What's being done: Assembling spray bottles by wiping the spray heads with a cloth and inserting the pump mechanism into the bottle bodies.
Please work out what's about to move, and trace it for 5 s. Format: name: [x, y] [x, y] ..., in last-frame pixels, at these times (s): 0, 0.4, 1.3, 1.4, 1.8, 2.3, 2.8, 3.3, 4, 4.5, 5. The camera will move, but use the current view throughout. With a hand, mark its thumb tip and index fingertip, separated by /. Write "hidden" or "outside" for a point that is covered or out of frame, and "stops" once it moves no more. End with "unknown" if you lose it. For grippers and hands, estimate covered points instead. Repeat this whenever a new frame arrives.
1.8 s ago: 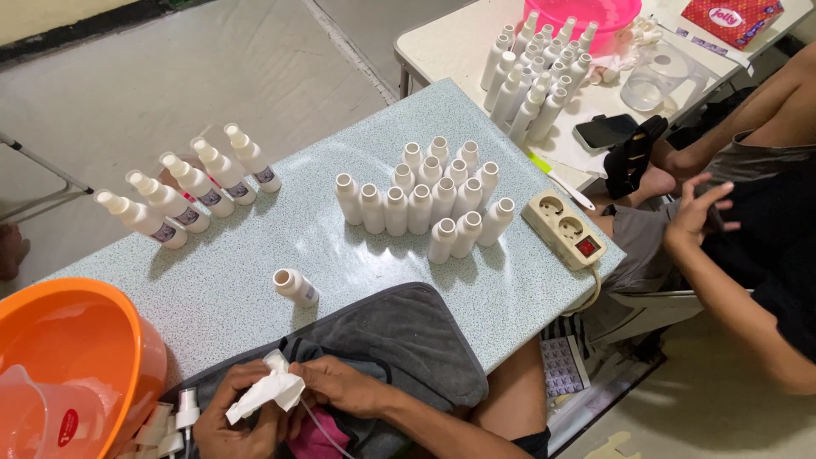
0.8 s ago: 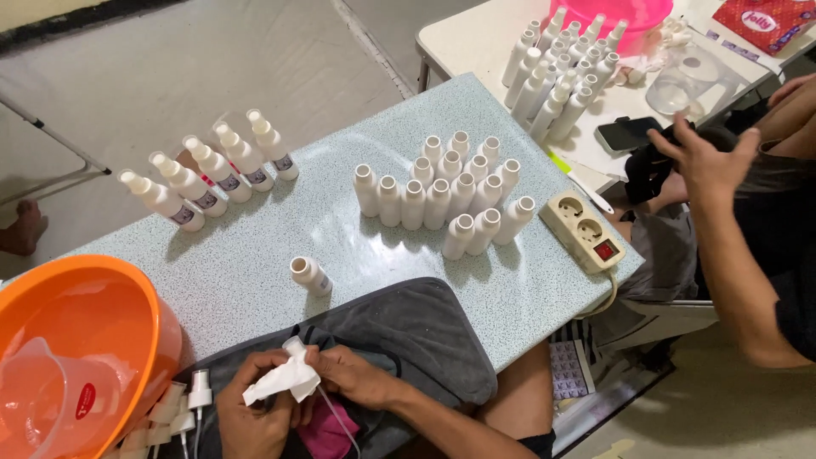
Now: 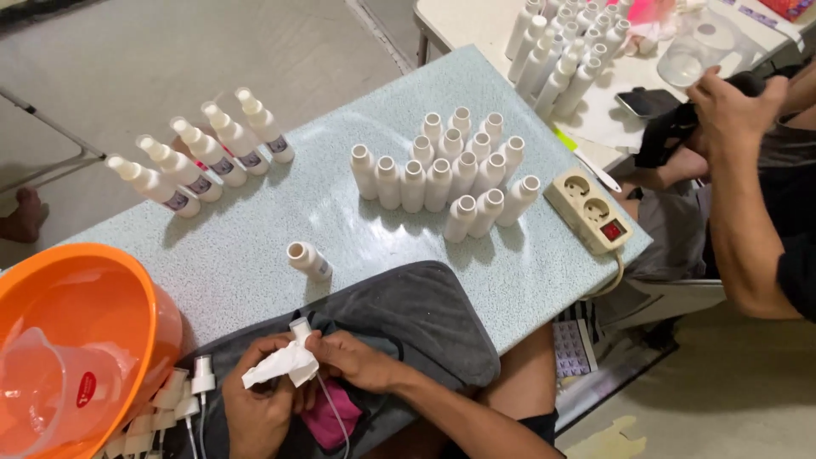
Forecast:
white tissue: [282, 365] [285, 358] [314, 172] [339, 223] [263, 344] [276, 375] [298, 372] [287, 368] [280, 361] [276, 360] [288, 361]
white spray pump head with tube: [303, 335] [306, 330] [307, 342] [304, 344] [312, 341] [311, 334] [308, 340] [301, 352] [302, 350] [310, 345] [325, 342]
small clear plastic cap: [300, 326] [301, 321] [300, 327] [300, 330] [308, 325] [308, 319] [299, 326] [295, 338] [296, 337] [304, 332] [320, 329]
left hand: [296, 364]/[293, 351] [309, 360]/[302, 351] [280, 226]/[303, 164] [297, 269]/[340, 202] [223, 362]/[274, 317] [266, 369]/[272, 334] [307, 363]/[296, 360] [291, 354]/[283, 355] [281, 345]/[271, 353] [289, 350]/[285, 344] [283, 360]/[277, 341]
right hand: [308, 341]/[309, 381] [316, 338]/[302, 380] [308, 332]/[287, 395] [307, 329]/[284, 392] [312, 329]/[286, 385] [317, 324]/[295, 381] [320, 328]/[313, 380] [307, 345]/[307, 402] [311, 339]/[299, 404] [320, 339]/[322, 401] [335, 359]/[337, 384]

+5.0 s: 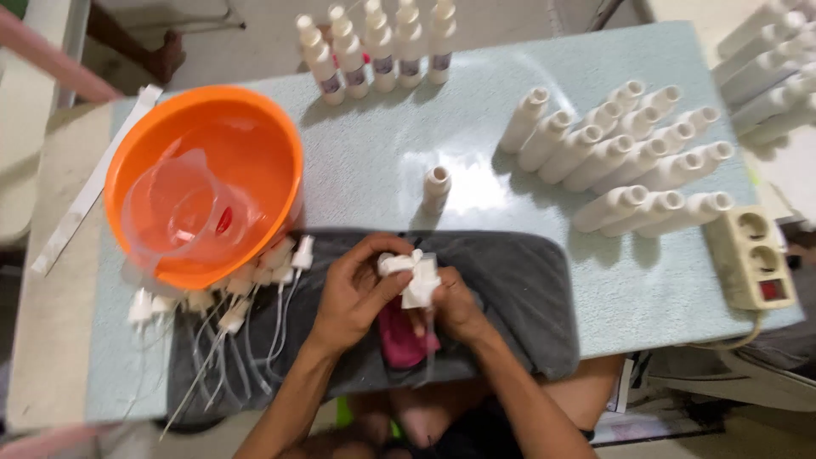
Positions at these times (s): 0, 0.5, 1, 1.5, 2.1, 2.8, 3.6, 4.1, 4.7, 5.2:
white tissue: [412, 277] [409, 280] [407, 276] [399, 271] [391, 267] [391, 273] [388, 271] [388, 273] [374, 266] [363, 264]
white spray pump head with tube: [428, 274] [413, 297] [408, 293] [413, 288] [409, 289] [406, 302] [407, 293] [410, 291] [410, 303] [406, 304]
left hand: [408, 273]/[408, 255] [423, 279]/[448, 254] [420, 271]/[438, 245] [395, 254]/[424, 234] [406, 274]/[391, 249] [404, 283]/[407, 270] [400, 269]/[417, 265] [401, 272]/[421, 266] [391, 268]/[388, 300] [377, 263]/[386, 289]
right hand: [439, 294]/[419, 317] [407, 302]/[420, 335] [409, 306]/[412, 322] [411, 289]/[400, 315] [404, 301]/[409, 326] [398, 311]/[412, 336] [401, 300]/[399, 320] [409, 292]/[402, 319] [408, 299]/[410, 327] [403, 295]/[411, 326]

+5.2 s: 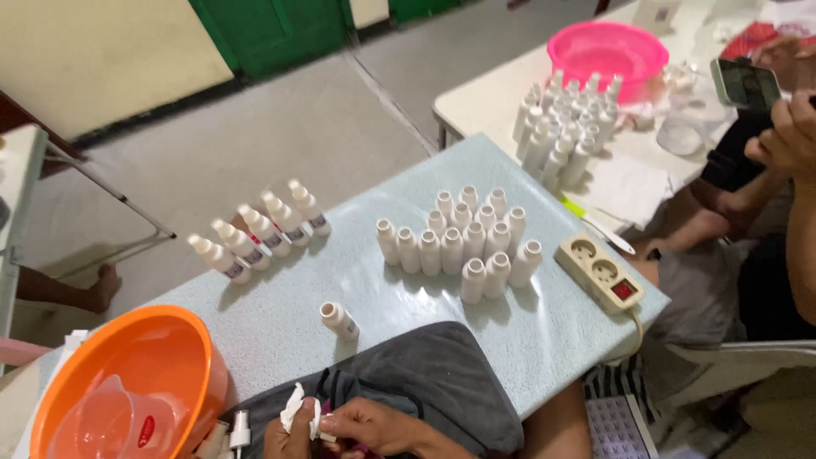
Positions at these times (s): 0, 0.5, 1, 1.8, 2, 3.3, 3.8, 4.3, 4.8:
white tissue: [297, 411] [293, 419] [296, 413] [281, 407] [281, 408] [258, 420] [259, 424] [281, 431] [286, 432]
white spray pump head with tube: [325, 431] [327, 437] [326, 429] [325, 421] [341, 386] [344, 386] [350, 377] [353, 376] [353, 371]
small clear plastic cap: hidden hidden hidden hidden hidden [320, 424] [322, 415] [325, 415] [325, 408]
left hand: [310, 403]/[329, 425] [307, 413]/[299, 446] [312, 406]/[302, 446] [285, 393]/[300, 410] [288, 394]/[306, 417] [267, 412]/[274, 394] [277, 433]/[283, 420] [288, 421]/[292, 414] unknown
right hand: [319, 424]/[339, 451] [322, 434]/[345, 457] [321, 422]/[331, 454] [322, 425]/[335, 449] [337, 393]/[329, 411] [328, 435]/[306, 406] [332, 425]/[322, 409] [332, 424]/[325, 406] [333, 419]/[324, 400]

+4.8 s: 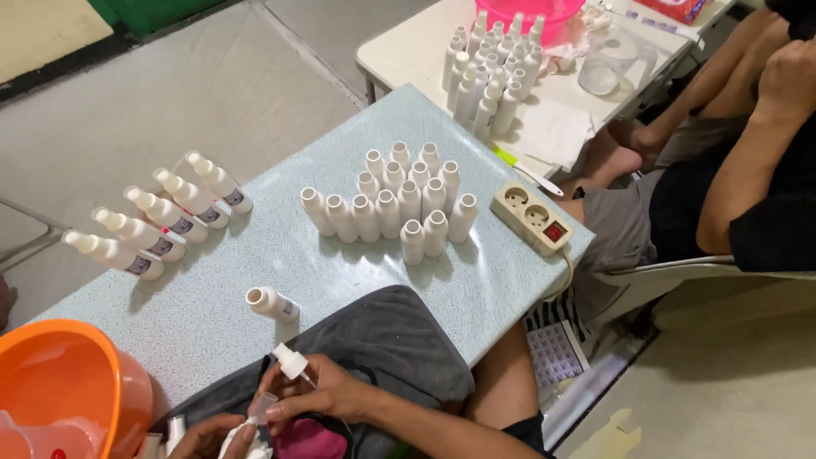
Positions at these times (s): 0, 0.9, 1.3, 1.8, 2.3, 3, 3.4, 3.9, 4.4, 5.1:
white tissue: [231, 434] [239, 435] [237, 432] [231, 432] [232, 435] [236, 429] [238, 436] [247, 432] [243, 426] [241, 426]
right hand: [272, 417]/[261, 398] [266, 419]/[260, 403] [264, 411]/[263, 396] [264, 415]/[264, 402] [264, 415]/[262, 402] [263, 406]/[269, 411] [263, 414]/[267, 413] [264, 398]/[277, 408] [262, 402]/[272, 411] [265, 412]/[265, 404]

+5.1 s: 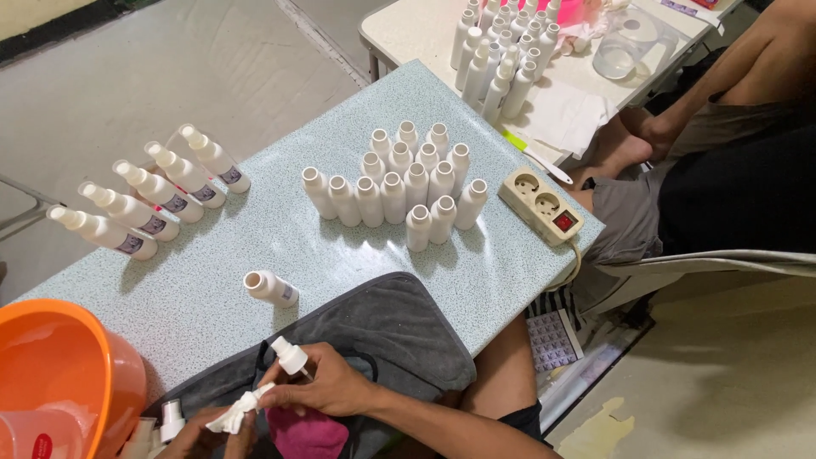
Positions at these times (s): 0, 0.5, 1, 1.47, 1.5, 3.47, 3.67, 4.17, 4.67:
white tissue: [237, 412] [244, 407] [242, 409] [242, 406] [242, 405] [237, 398] [249, 399] stops
white spray pump head with tube: [289, 356] [291, 352] [289, 356] [297, 358] [297, 357] [292, 363] [294, 364] [301, 368] [303, 362]
left hand: [248, 412]/[242, 407] [251, 414]/[255, 403] [246, 410]/[250, 405] [252, 408]/[255, 410] [252, 408]/[254, 410] [249, 394]/[247, 398] [250, 414]/[266, 416] [244, 403]/[267, 418] [245, 406]/[244, 401]
right hand: [262, 401]/[262, 392] [262, 389]/[272, 394] [262, 391]/[264, 390] [269, 415]/[266, 390] [268, 413]/[265, 389] [259, 388]/[242, 374] [262, 388]/[242, 375] [265, 399]/[245, 383] [263, 393]/[258, 381]

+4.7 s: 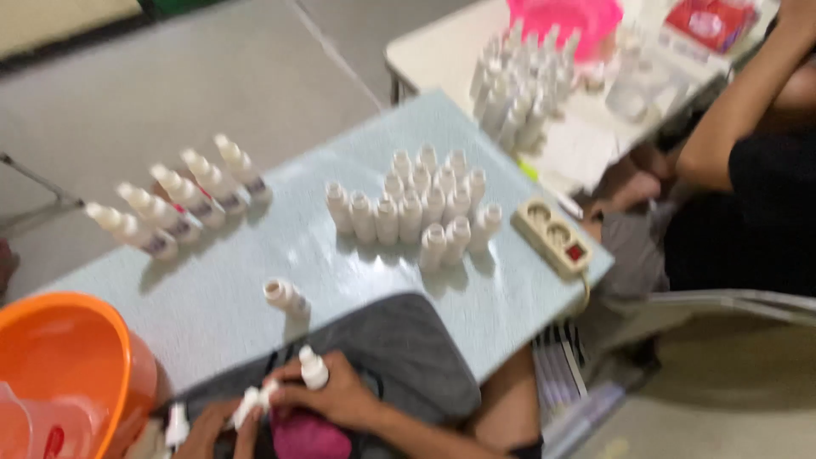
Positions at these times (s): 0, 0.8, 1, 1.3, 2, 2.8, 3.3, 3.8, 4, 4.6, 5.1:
white tissue: [251, 403] [207, 410] [247, 401] [266, 394] [273, 376] [255, 412] [281, 428] [278, 439] [212, 416] [272, 404] [282, 405]
white spray pump head with tube: [312, 368] [320, 362] [310, 371] [310, 375] [305, 372] [310, 368] [306, 396] [307, 389] [305, 393] [310, 368] [317, 362]
small clear plastic cap: [269, 390] [273, 387] [276, 391] hidden hidden hidden [262, 416] [269, 408] [269, 412] hidden hidden
left hand: [252, 409]/[251, 404] [204, 414]/[201, 420] [230, 410]/[239, 402] [256, 410]/[263, 381] [275, 402]/[264, 370] [271, 409]/[248, 444] [271, 422]/[282, 433] [272, 426]/[285, 426] [228, 433]/[241, 414] [278, 406]/[275, 379] [276, 410]/[282, 376]
right hand: [272, 396]/[268, 384] [279, 385]/[269, 379] [273, 395]/[262, 385] [272, 400]/[260, 382] [273, 399]/[268, 392] [275, 383]/[255, 385] [271, 417]/[233, 411] [273, 409]/[246, 399] [275, 416]/[245, 395] [285, 388]/[262, 364] [285, 389]/[266, 360]

